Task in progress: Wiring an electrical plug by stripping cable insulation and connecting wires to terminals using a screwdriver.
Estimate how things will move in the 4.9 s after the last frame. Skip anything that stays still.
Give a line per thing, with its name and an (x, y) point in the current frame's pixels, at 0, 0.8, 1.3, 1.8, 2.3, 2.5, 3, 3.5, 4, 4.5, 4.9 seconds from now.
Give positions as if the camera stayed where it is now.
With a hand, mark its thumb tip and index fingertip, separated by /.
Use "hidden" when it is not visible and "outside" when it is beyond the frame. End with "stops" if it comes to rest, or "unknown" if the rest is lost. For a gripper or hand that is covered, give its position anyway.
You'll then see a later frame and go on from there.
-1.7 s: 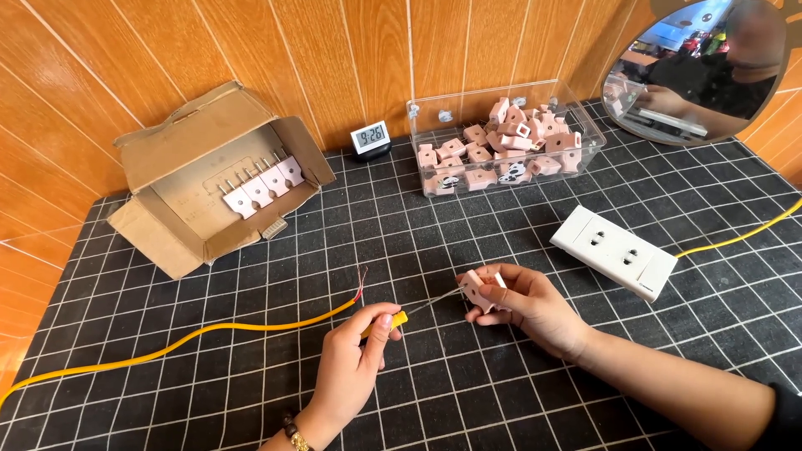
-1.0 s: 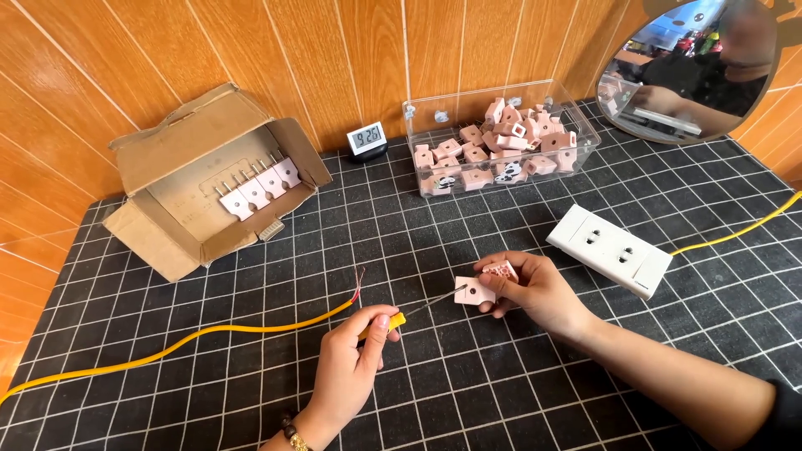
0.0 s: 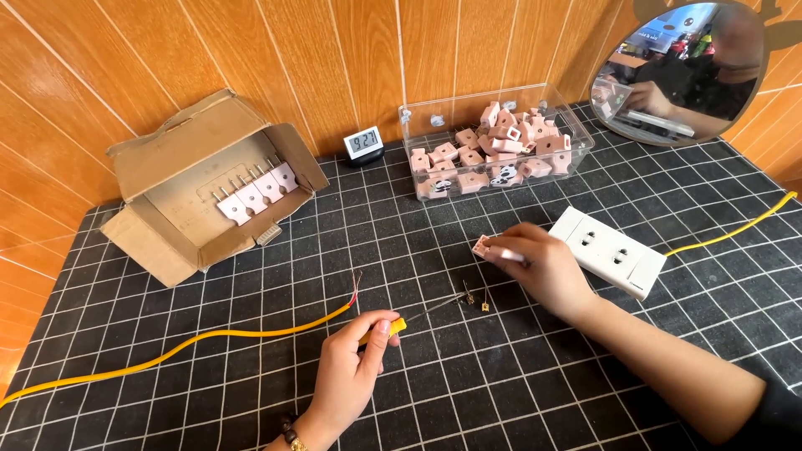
pink plug casing half: (484, 247) (488, 227) stops
pink plug casing half: (508, 254) (489, 251) stops
metal plug pin: (485, 303) (485, 303) hidden hidden hidden (469, 301) (475, 284) (478, 292) stops
left hand: (387, 327)/(399, 320) (389, 328)/(403, 323) (390, 329)/(402, 324) (390, 329)/(403, 323) (392, 331)/(404, 324) (391, 330)/(404, 322) (404, 338)/(405, 318) (407, 340)/(408, 321) (406, 342)/(411, 324) (399, 337)/(413, 330) (390, 327)/(409, 330)
right hand: (490, 262)/(484, 245) (495, 256)/(495, 240) (498, 296)/(480, 295) (490, 301)/(484, 295) (481, 327)/(466, 324) (477, 312)/(465, 309) (484, 293)/(465, 283) (486, 296)/(476, 292) (483, 299)/(478, 296) stops

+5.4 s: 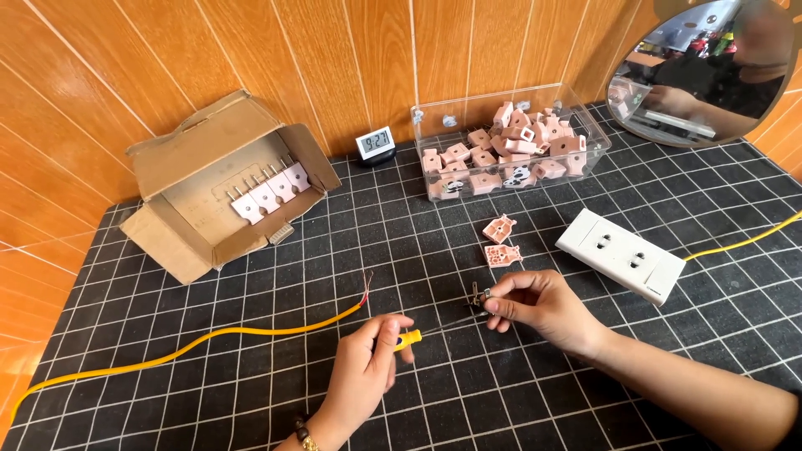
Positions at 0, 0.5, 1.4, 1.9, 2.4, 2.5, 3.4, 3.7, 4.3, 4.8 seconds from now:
yellow-handled screwdriver: (414, 337) (418, 334) (406, 321) (398, 323) stops
yellow cable with stripped end: (215, 332) (215, 332) (215, 332) (215, 332) (216, 333) (216, 332) (245, 342) (250, 383) stops
metal plug pin: (486, 301) (488, 297) (489, 291) (489, 291) (487, 291) (488, 291) (488, 293) (489, 297) (480, 321) (477, 337)
left hand: (399, 328)/(415, 326) (409, 332)/(420, 329) (406, 328)/(403, 305) (364, 313)/(362, 293) (344, 330)/(363, 298) (342, 328)/(364, 297) (405, 339)/(412, 318) (440, 373)/(454, 358) (441, 367)/(453, 348) (441, 370)/(457, 353)
right hand: (490, 309)/(486, 304) (491, 304)/(487, 301) (490, 297)/(490, 296) (489, 296)/(489, 294) (489, 296)/(489, 294) (489, 296)/(489, 294) (489, 298)/(489, 298) (488, 301)/(489, 300) (483, 327)/(479, 322) (480, 342)/(476, 337)

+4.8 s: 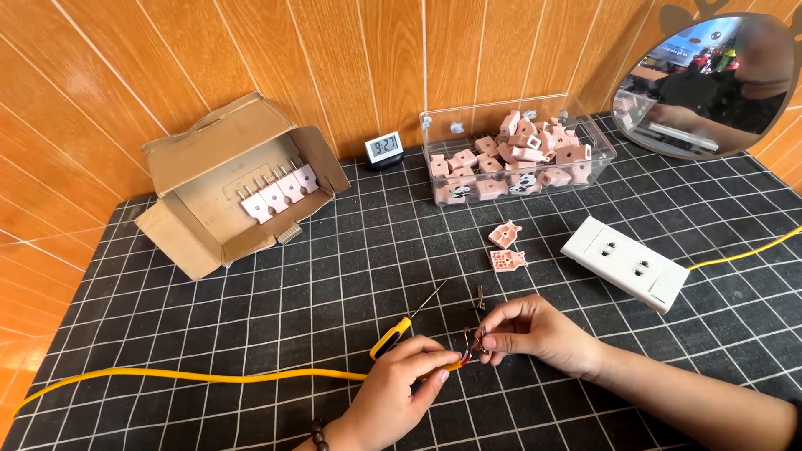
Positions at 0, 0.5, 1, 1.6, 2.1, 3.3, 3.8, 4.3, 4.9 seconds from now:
metal plug pin: (481, 341) (479, 342) (478, 345) (482, 340) (481, 335) (483, 333) (483, 328) (487, 310) (479, 328)
right hand: (484, 345)/(480, 341) (484, 348)/(478, 342) (480, 355)/(475, 350) (481, 348)/(476, 343) (482, 341)/(480, 337) (483, 338)/(479, 333) (483, 335)/(479, 331) (490, 315)/(483, 309) (484, 329)/(474, 322)

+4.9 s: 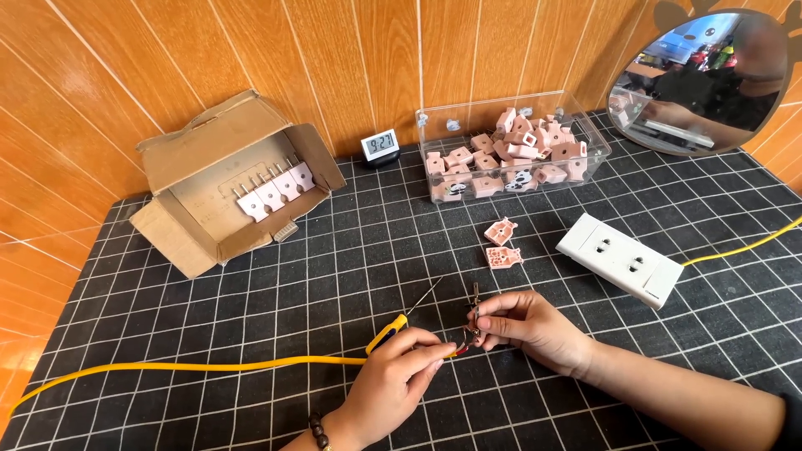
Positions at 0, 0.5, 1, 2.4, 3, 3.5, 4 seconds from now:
yellow-handled screwdriver: (400, 321) (400, 321) (400, 321) (409, 322) (414, 334) stops
metal plug pin: (475, 324) (474, 328) (474, 328) (481, 309) stops
left hand: (440, 361)/(456, 346) (440, 363)/(455, 348) (440, 366)/(458, 351) (414, 337)/(405, 322) (410, 337)/(409, 335) (422, 350)/(415, 343) (419, 350)/(413, 326)
right hand: (480, 325)/(469, 319) (479, 330)/(469, 323) (479, 329)/(470, 325) (485, 306)/(477, 303) stops

